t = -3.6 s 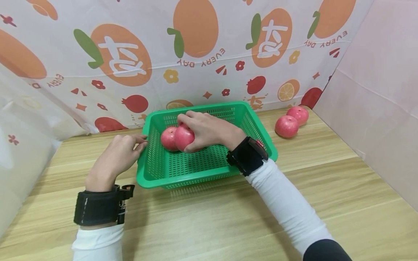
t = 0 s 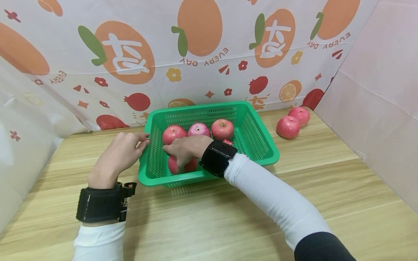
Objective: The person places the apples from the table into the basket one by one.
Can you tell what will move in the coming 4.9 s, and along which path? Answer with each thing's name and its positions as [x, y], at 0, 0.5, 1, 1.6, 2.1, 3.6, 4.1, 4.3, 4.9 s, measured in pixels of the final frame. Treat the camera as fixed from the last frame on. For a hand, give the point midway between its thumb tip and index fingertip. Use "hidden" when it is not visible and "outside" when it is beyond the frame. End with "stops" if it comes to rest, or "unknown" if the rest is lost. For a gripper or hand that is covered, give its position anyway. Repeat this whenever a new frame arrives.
right hand: [158, 160] [163, 167] [163, 168] [163, 168] [164, 149] [207, 126] [217, 125] [221, 124] [231, 125]

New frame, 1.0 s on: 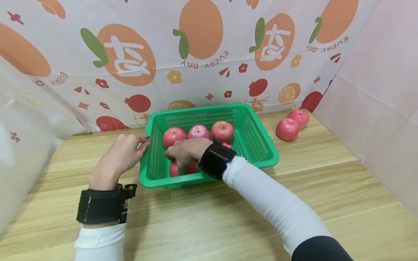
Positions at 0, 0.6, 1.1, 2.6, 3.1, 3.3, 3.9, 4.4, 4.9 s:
right hand: [163, 169] [164, 170] [165, 151] [208, 128] [217, 127] [221, 126] [231, 127] [237, 128] [243, 128]

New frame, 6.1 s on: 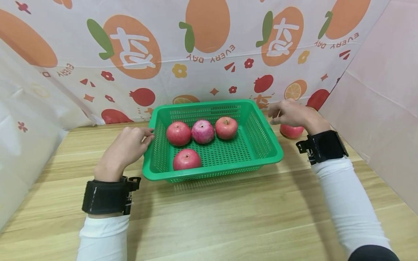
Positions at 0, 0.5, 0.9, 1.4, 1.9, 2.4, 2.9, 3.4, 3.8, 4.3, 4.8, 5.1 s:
red apple: [291, 129] [291, 129] [291, 129] [291, 129] [291, 129] [291, 129] [291, 129] [287, 129] [285, 131] stops
right hand: [260, 120] [264, 119] [267, 118] [270, 116] [273, 115] [276, 116] [279, 121] [277, 124] [272, 129] [269, 133] stops

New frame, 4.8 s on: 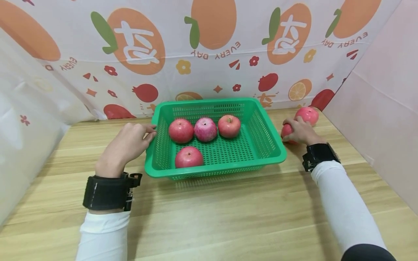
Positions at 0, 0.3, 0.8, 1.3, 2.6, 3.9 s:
red apple: [290, 132] [290, 132] [289, 132] [293, 128] [297, 121] [292, 114]
right hand: [273, 132] [273, 132] [273, 132] [277, 126] [280, 118] [275, 111]

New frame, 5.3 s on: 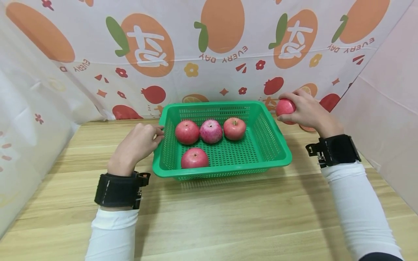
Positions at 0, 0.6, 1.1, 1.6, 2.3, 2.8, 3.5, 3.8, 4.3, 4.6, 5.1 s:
red apple: [286, 111] [279, 109] [275, 109] [269, 109] [262, 111] [256, 114] [247, 120] [243, 124] [238, 127] [234, 129] [230, 131]
right hand: [269, 109] [262, 108] [257, 109] [252, 109] [244, 111] [239, 114] [230, 121] [226, 124] [220, 130] [218, 132] [212, 134]

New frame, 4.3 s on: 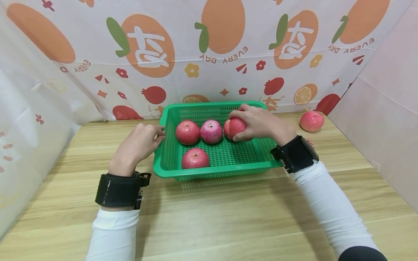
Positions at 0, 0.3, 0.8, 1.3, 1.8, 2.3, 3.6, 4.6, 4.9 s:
red apple: [238, 128] [235, 130] [230, 131] [227, 134] [225, 138] [225, 144] [223, 155] [222, 156] [220, 157]
right hand: [221, 130] [218, 132] [212, 135] [209, 136] [207, 141] [206, 147] [204, 156] [203, 157] [200, 159]

